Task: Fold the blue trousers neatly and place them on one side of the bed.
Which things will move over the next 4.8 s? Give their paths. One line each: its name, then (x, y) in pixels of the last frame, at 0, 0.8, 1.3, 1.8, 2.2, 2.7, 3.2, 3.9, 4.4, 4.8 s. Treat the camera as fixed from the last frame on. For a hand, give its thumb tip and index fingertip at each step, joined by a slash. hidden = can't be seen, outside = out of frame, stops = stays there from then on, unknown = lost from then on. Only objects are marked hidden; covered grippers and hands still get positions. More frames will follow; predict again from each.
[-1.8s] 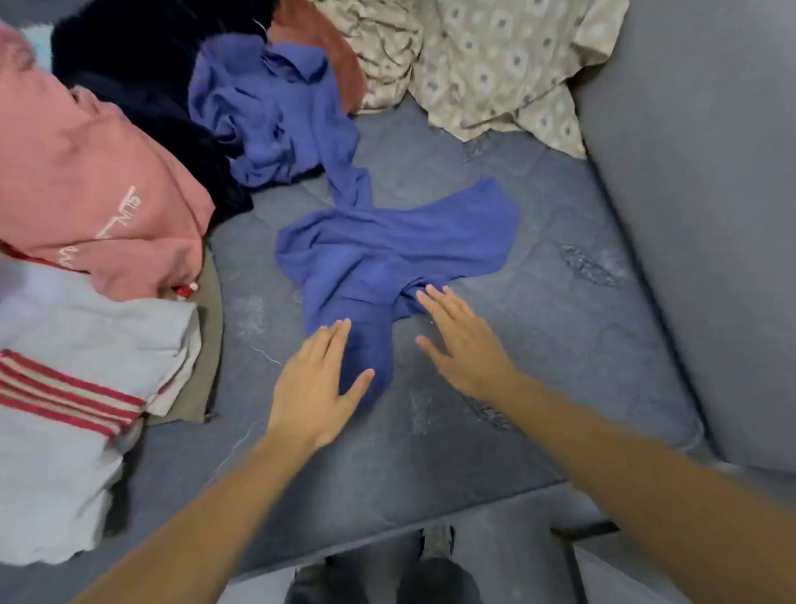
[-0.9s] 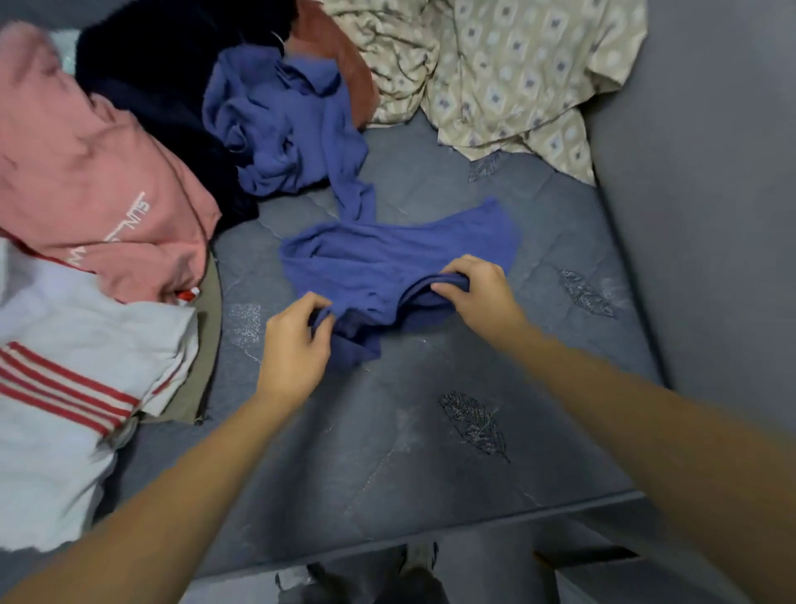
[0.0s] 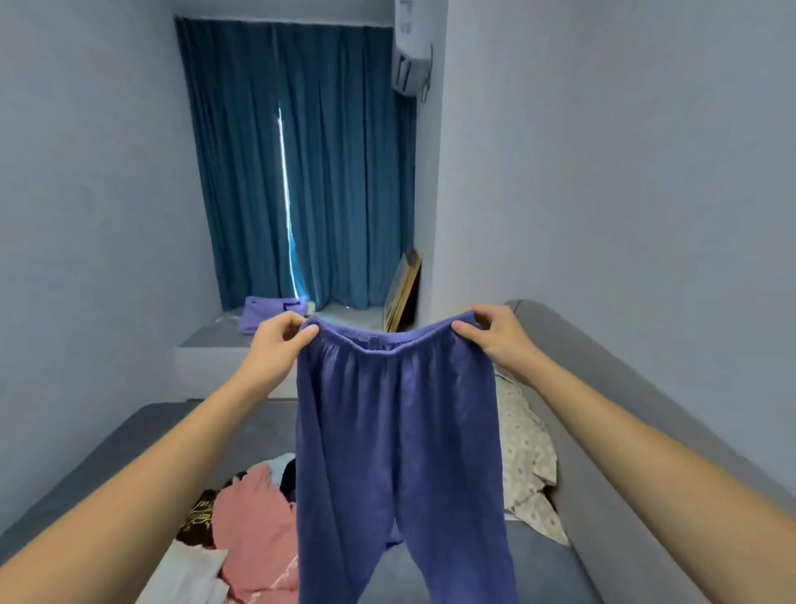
blue trousers: (400, 467) (360, 471) (354, 488) (338, 484) (340, 490) (347, 490) (354, 473) (290, 529) outside outside
left hand: (314, 329)/(309, 341) (312, 350)/(306, 356) (344, 357)/(347, 364) (341, 354)/(341, 351) (325, 361)/(333, 362) (302, 359)/(310, 362) (299, 348)/(304, 351) (214, 415)/(215, 414) (138, 477)/(138, 477) (179, 502)/(179, 501)
right hand: (456, 324)/(454, 330) (409, 346)/(414, 350) (367, 358)/(354, 361) (377, 366)/(363, 359) (345, 403)/(349, 389) (355, 394)/(372, 389) (365, 370)/(366, 342) (291, 423)/(291, 428) (195, 488)/(197, 496) (222, 513)/(229, 521)

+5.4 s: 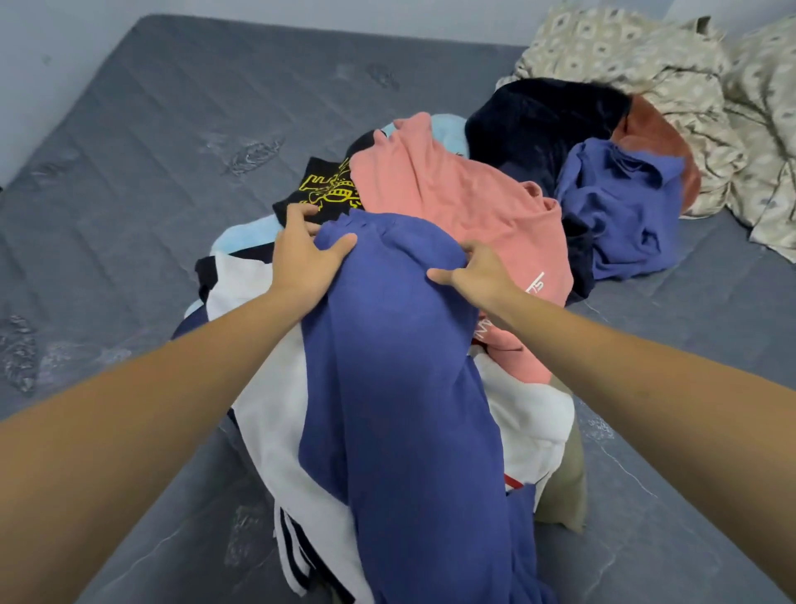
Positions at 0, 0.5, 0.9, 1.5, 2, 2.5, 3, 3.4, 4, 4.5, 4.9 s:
blue trousers: (410, 417) (417, 436) (426, 458) (420, 473) (426, 464) (439, 485) (445, 515) (449, 545) (471, 598) stops
left hand: (354, 238)/(319, 212) (372, 346)/(316, 342) (386, 410)/(357, 424) (354, 444)/(331, 480) (399, 502)/(346, 462) (401, 550)/(406, 535) outside outside outside outside outside
right hand: (429, 276)/(446, 260) (434, 310)/(444, 300) (440, 326)/(441, 319) (429, 371)/(435, 349) (456, 418)/(447, 383) (483, 505)/(473, 458) (492, 560)/(483, 527) outside/(488, 583) outside outside outside

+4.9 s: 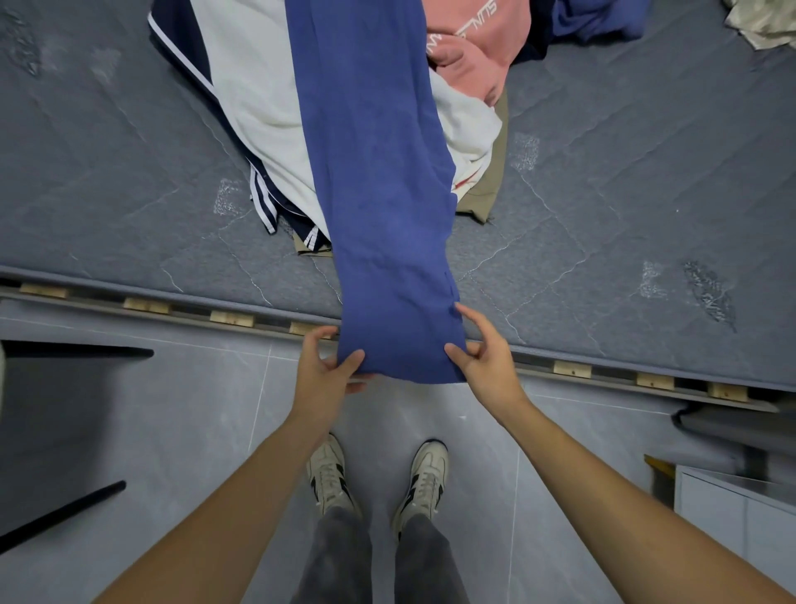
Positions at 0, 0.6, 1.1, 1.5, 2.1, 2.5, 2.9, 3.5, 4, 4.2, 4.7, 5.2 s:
blue trousers: (379, 187) (379, 84) (370, 64) (364, 37) (357, 29) (360, 35) (364, 32) (362, 43) (363, 44) (363, 46) (364, 46) (364, 52)
left hand: (361, 353)/(342, 335) (318, 136)/(356, 163) outside outside (343, 76)/(313, 64) (352, 129)/(330, 135) (330, 127)/(327, 147) (330, 153)/(328, 159) (319, 156)/(321, 150) (328, 157)/(328, 150) (330, 157)/(328, 158) (314, 160)/(316, 155)
right hand: (449, 348)/(452, 313) (469, 176)/(453, 168) (439, 25)/(423, 21) outside (415, 100)/(432, 81) (436, 116)/(433, 143) (464, 140)/(464, 142) (417, 161)/(436, 147) (462, 164)/(461, 158) (465, 163)/(466, 149) (410, 170)/(421, 170) (456, 185)/(462, 179)

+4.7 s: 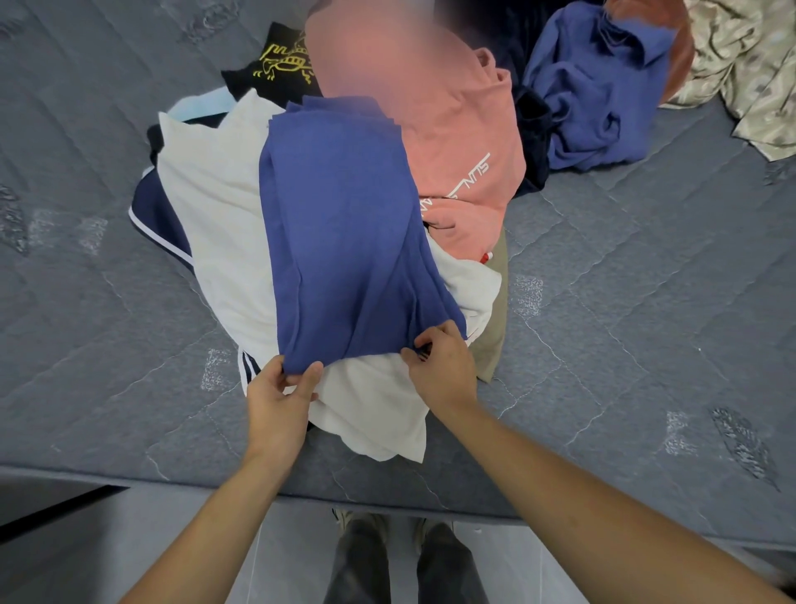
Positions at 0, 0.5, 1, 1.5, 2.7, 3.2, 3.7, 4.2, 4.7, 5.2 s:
blue trousers: (348, 237) (348, 241) (345, 241) (353, 252) (373, 242) (360, 182) (358, 195) (291, 173) outside outside
left hand: (316, 365)/(313, 366) (298, 370)/(300, 366) (297, 373)/(269, 367) (317, 391)/(322, 365) (303, 289)/(306, 291) (281, 114)/(282, 120) (328, 156)/(310, 167) (229, 138)/(230, 144) outside outside
right hand: (404, 350)/(416, 348) (454, 353)/(461, 351) (455, 335)/(457, 319) (494, 361)/(469, 343) (486, 287)/(483, 281) (438, 156)/(445, 160) (396, 184)/(410, 179) (355, 133)/(366, 126) (39, 198)/(52, 192) outside

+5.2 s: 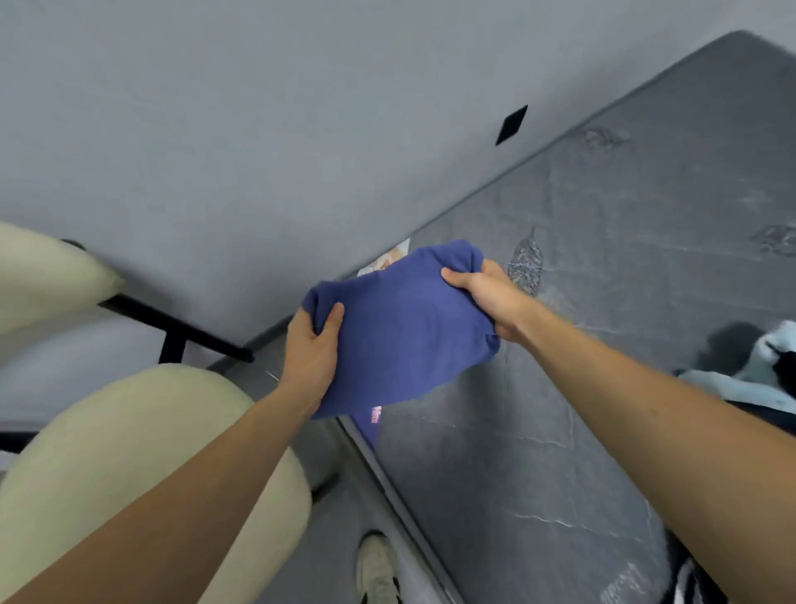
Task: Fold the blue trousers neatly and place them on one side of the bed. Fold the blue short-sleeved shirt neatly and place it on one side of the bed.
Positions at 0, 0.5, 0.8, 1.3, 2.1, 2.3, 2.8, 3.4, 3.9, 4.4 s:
blue trousers: (400, 330) (375, 308) (377, 311) (408, 314) hidden hidden hidden hidden hidden hidden
left hand: (337, 306)/(339, 301) (336, 326)/(317, 335) (350, 360)/(307, 326) (464, 359)/(440, 311) outside outside outside outside outside outside
right hand: (443, 276)/(441, 271) (416, 268)/(434, 265) (431, 299)/(440, 273) (550, 335)/(559, 315) outside outside outside outside outside outside

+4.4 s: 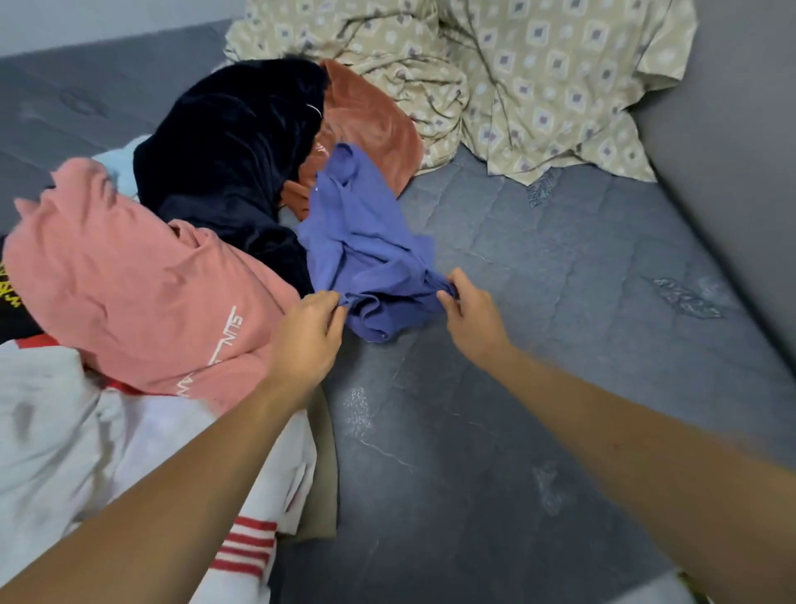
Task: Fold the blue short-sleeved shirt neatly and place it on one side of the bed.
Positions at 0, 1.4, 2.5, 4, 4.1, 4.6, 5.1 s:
blue short-sleeved shirt: (367, 249) (425, 475) (436, 479) (428, 488) (429, 483) (445, 470) (488, 475)
left hand: (340, 305)/(332, 323) (377, 451)/(354, 429) (346, 430)/(344, 439) (346, 485)/(343, 467) (346, 469)/(337, 453) (394, 440)/(377, 452) (387, 450)/(379, 455)
right hand: (443, 292)/(455, 300) (396, 427)/(395, 383) (518, 362)/(535, 364) (393, 434)/(397, 439) (410, 423)/(410, 429) (476, 385)/(483, 396) (575, 341)/(603, 368)

